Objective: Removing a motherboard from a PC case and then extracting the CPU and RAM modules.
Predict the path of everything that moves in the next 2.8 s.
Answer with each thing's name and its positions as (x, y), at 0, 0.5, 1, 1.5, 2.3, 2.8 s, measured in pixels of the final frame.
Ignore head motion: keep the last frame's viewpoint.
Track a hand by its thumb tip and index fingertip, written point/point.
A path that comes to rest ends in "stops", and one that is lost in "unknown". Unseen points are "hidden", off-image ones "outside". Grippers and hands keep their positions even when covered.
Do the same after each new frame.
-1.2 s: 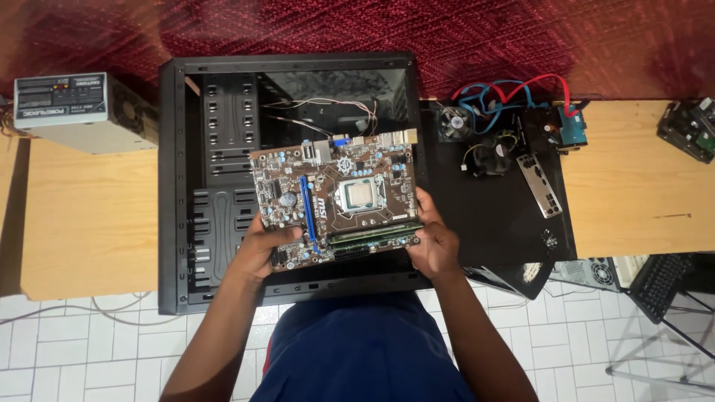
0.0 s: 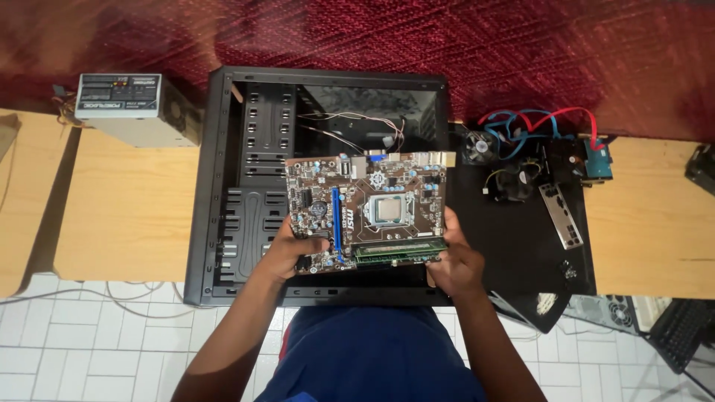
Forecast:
CPU cooler with black fan and round heatsink: (515, 184) (515, 184) (515, 184) (516, 194) (513, 228) (490, 230)
left hand: (327, 251)/(323, 216) (309, 250)/(307, 215) (322, 241)/(307, 208) (324, 236)/(300, 214) (323, 237)/(307, 208) (323, 237)/(302, 212)
right hand: (443, 256)/(436, 207) (476, 246)/(459, 210) (504, 194)/(535, 172) (507, 186)/(514, 187) (535, 249)/(535, 204) (536, 231)/(491, 202)

